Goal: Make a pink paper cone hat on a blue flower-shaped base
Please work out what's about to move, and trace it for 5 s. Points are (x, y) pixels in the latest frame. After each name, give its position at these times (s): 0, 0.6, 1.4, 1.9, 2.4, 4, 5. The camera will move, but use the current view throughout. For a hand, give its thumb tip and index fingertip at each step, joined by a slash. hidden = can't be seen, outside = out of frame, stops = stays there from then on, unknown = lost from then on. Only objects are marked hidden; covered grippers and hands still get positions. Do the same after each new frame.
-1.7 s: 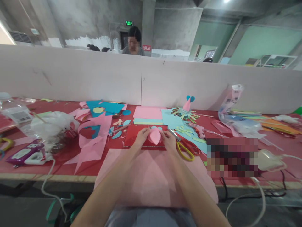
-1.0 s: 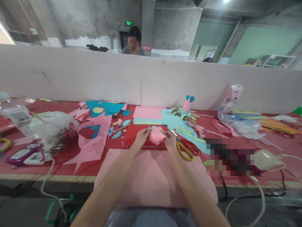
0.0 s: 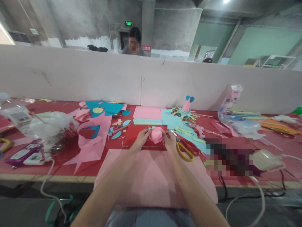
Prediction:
left hand: (153, 130)/(151, 134) (154, 129)/(153, 134) (156, 130)/(153, 134) (154, 131)/(152, 135) (155, 131)/(152, 136) (151, 131)/(148, 133) (141, 126)/(143, 130)

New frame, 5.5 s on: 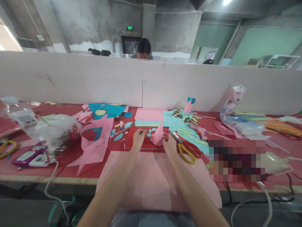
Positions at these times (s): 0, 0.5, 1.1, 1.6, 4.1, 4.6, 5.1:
pink paper cone: (158, 135) (159, 133) (159, 130) (153, 129) (155, 137) (155, 137) (153, 140)
left hand: (145, 130)/(145, 133) (154, 136)/(154, 135) (151, 131)/(150, 135) (149, 130)/(147, 133) (150, 130)/(151, 131) (150, 130)/(151, 134) (153, 132)/(154, 135)
right hand: (165, 139)/(163, 135) (158, 136)/(161, 134) (160, 134)/(162, 132) (164, 131)/(160, 131) unknown

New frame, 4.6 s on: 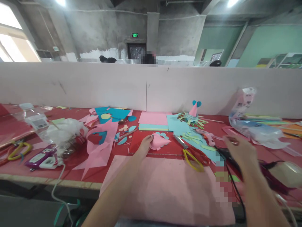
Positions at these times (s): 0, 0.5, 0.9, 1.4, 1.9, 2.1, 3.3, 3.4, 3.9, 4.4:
pink paper cone: (159, 141) (157, 145) (159, 145) (159, 144) (159, 140) (160, 139) (163, 140) (162, 139) (169, 136) (170, 135)
left hand: (154, 134)/(154, 138) (157, 137)/(157, 140) (157, 136)/(157, 141) (156, 135)/(156, 140) (156, 135)/(154, 140) (156, 135)/(157, 140) (153, 141)/(150, 134) (154, 142)/(151, 135) (153, 143)/(150, 139) (153, 143)/(151, 141)
right hand: (222, 139)/(223, 138) (160, 137)/(161, 142) (163, 138)/(165, 143) (165, 137)/(165, 143) (165, 137)/(166, 142) (166, 136)/(166, 141) (169, 137)/(169, 133) (163, 140)/(166, 135) (168, 137)/(171, 136) (168, 137)/(171, 136)

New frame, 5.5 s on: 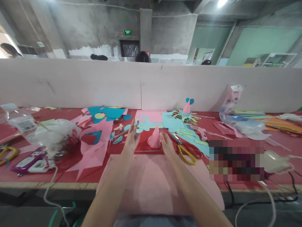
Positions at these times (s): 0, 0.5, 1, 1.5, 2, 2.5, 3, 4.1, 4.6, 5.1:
blue flower-shaped paper ring: (143, 124) (155, 127) (156, 138) (155, 143) (155, 144) (155, 143) (157, 143) (157, 142) (158, 142) (155, 144)
scissors with yellow and red handles: (184, 148) (184, 148) (184, 148) (184, 148) (184, 148) (184, 148) (182, 145) (158, 124) stops
left hand: (137, 127)/(135, 120) (147, 132)/(146, 124) (151, 138)/(152, 129) (147, 141)/(151, 136) (150, 147)/(152, 138) (151, 147)/(151, 137) (158, 145)/(153, 134) (157, 145)/(154, 132) (157, 145)/(154, 132) (150, 146)/(152, 135)

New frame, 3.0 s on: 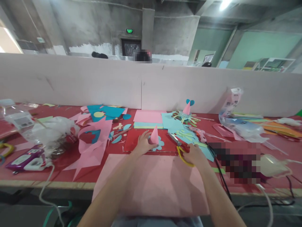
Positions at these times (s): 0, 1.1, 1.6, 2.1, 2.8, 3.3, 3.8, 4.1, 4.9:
scissors with yellow and red handles: (181, 146) (158, 124) stops
left hand: (157, 146)/(152, 134) (156, 145)/(154, 133) (156, 146)/(154, 133) (149, 146)/(151, 135) (145, 142)/(148, 139) (146, 136)/(149, 132) (155, 141)/(152, 130) (154, 142)/(152, 130) (152, 143)/(148, 135)
right hand: (185, 152)/(187, 148) (163, 126)/(162, 125) (166, 129)/(163, 125) (160, 136)/(160, 136) (160, 140)/(158, 137) (162, 137)/(160, 136) (161, 136)/(160, 135) (162, 137)/(162, 134) (158, 140)/(157, 136)

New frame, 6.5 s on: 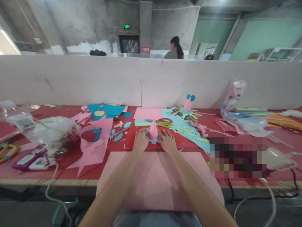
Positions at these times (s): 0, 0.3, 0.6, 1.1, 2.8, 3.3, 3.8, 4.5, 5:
pink hot glue gun: (202, 129) (202, 129) (202, 129) (202, 129) (201, 127) (196, 118) (178, 128) stops
left hand: (146, 136)/(149, 129) (145, 135)/(148, 129) (150, 135)/(150, 127) (155, 139)/(151, 127) (154, 139)/(151, 129) (153, 139)/(151, 129) (146, 131)/(147, 127) (154, 138)/(149, 127) (155, 141)/(150, 129)
right hand: (160, 137)/(159, 131) (162, 134)/(160, 130) (163, 135)/(161, 131) (161, 137)/(160, 135) (202, 131)/(207, 130) (194, 123)/(197, 121) (175, 133)/(182, 132) (175, 133)/(180, 134) (176, 134)/(180, 133)

